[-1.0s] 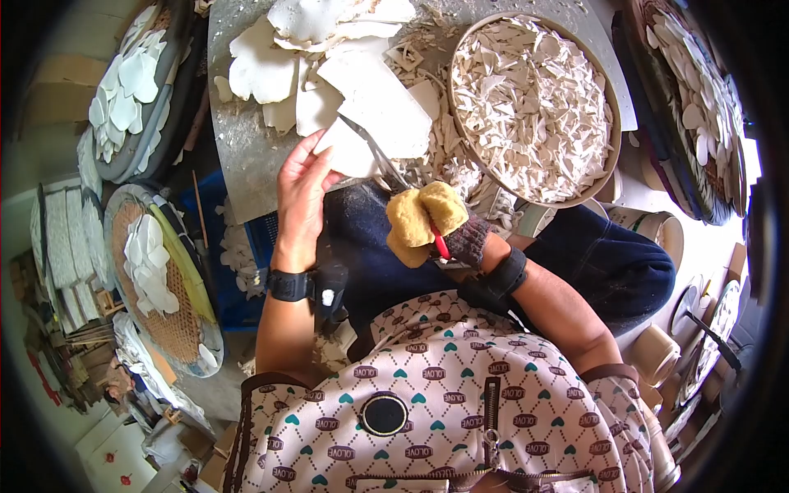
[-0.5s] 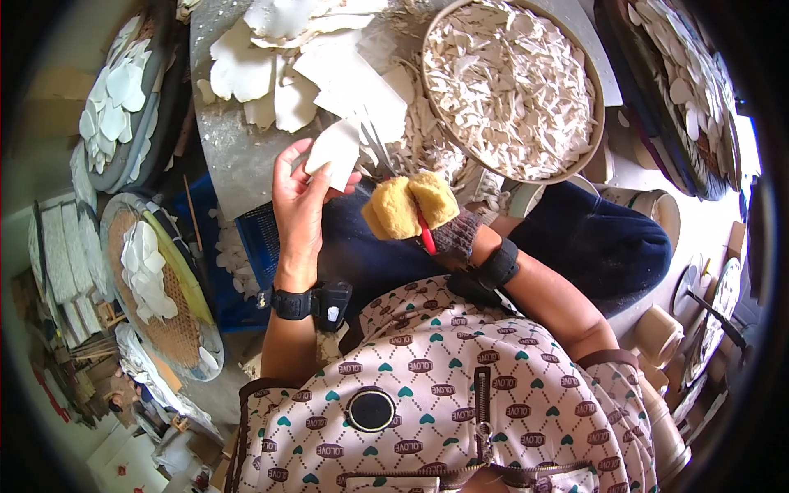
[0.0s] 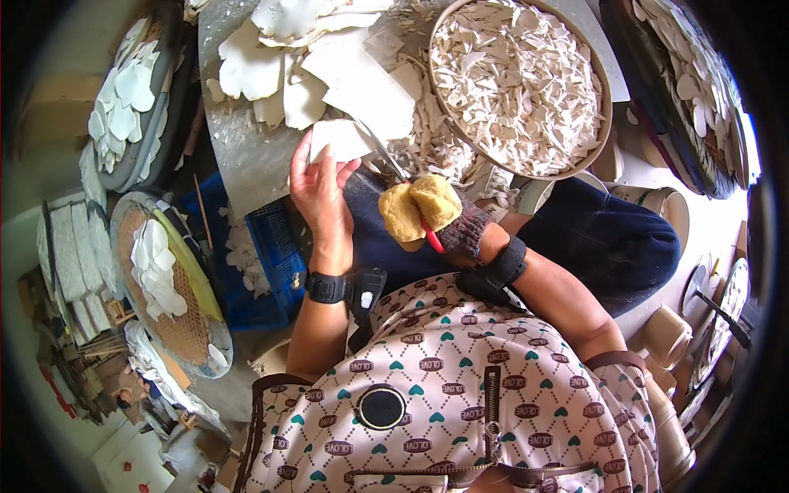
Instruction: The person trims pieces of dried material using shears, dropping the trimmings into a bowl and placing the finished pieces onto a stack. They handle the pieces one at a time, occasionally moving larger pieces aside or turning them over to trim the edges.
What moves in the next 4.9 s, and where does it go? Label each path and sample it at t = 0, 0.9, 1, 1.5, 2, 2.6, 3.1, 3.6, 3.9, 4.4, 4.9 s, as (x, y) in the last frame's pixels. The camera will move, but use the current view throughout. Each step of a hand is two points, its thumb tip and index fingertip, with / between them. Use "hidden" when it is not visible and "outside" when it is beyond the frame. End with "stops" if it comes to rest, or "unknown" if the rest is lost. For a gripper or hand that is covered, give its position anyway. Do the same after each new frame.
shears with red, yellow-padded handles: (406, 182) (401, 186) (401, 185) (402, 180) (392, 207) (404, 229) (407, 219) (413, 223) (425, 220) (445, 174) (421, 176)
small white dried slice: (339, 141) (353, 153) (354, 154) (361, 163) (205, 239) hidden hidden hidden hidden hidden hidden
large white dried sheet: (360, 84) (360, 84) (360, 84) (360, 84) (360, 84) (356, 72) (284, 98) (269, 97) stops
angular white dried slice: (408, 80) (408, 80) (408, 80) (408, 80) (408, 80) (408, 80) (408, 80) (408, 80) (401, 82) (341, 102) (364, 124)
left hand: (329, 149)/(313, 132) (342, 150)/(342, 128) (343, 151)/(344, 129) (349, 155)/(347, 134) (200, 232)/(186, 225) (317, 85)/(327, 68) (261, 103)/(258, 87) (370, 97)/(364, 73) (381, 105)/(385, 79) (336, 134)/(331, 109) (347, 135)/(340, 112)
right hand: (399, 214)/(389, 208) (395, 224)/(388, 214) (396, 223)/(388, 214) (396, 219)/(390, 207) (399, 232)/(393, 224) (420, 262)/(404, 237) (422, 261)/(407, 235) (425, 257)/(410, 236) (430, 247)/(416, 230) (462, 192)/(440, 193) (424, 198)/(409, 197)

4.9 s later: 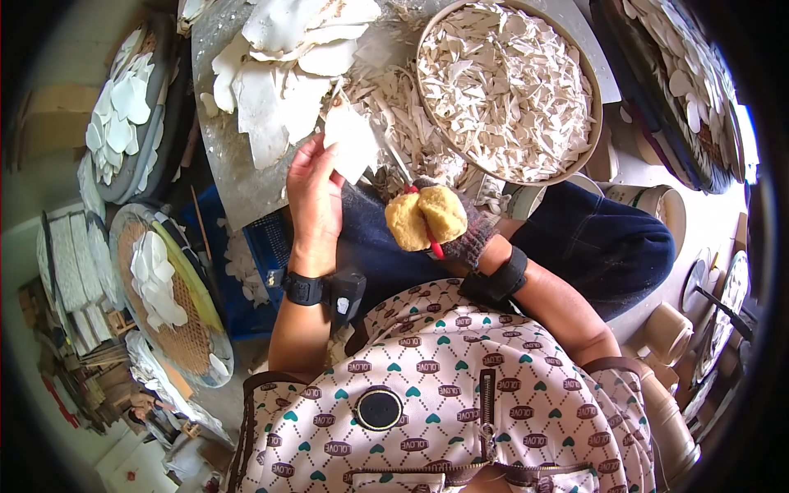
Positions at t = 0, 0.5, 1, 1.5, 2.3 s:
angular white dried slice: (350, 141) (374, 164) (352, 148) (352, 144) (364, 163)
left hand: (336, 149)/(329, 127) (364, 167)/(350, 137) (340, 153)/(318, 132) (342, 147)/(323, 127) (355, 162)/(349, 135)
right hand: (414, 209)/(399, 208) (414, 207)/(407, 207) (404, 226)/(398, 209) (403, 225)/(398, 214) (399, 234)/(390, 216)

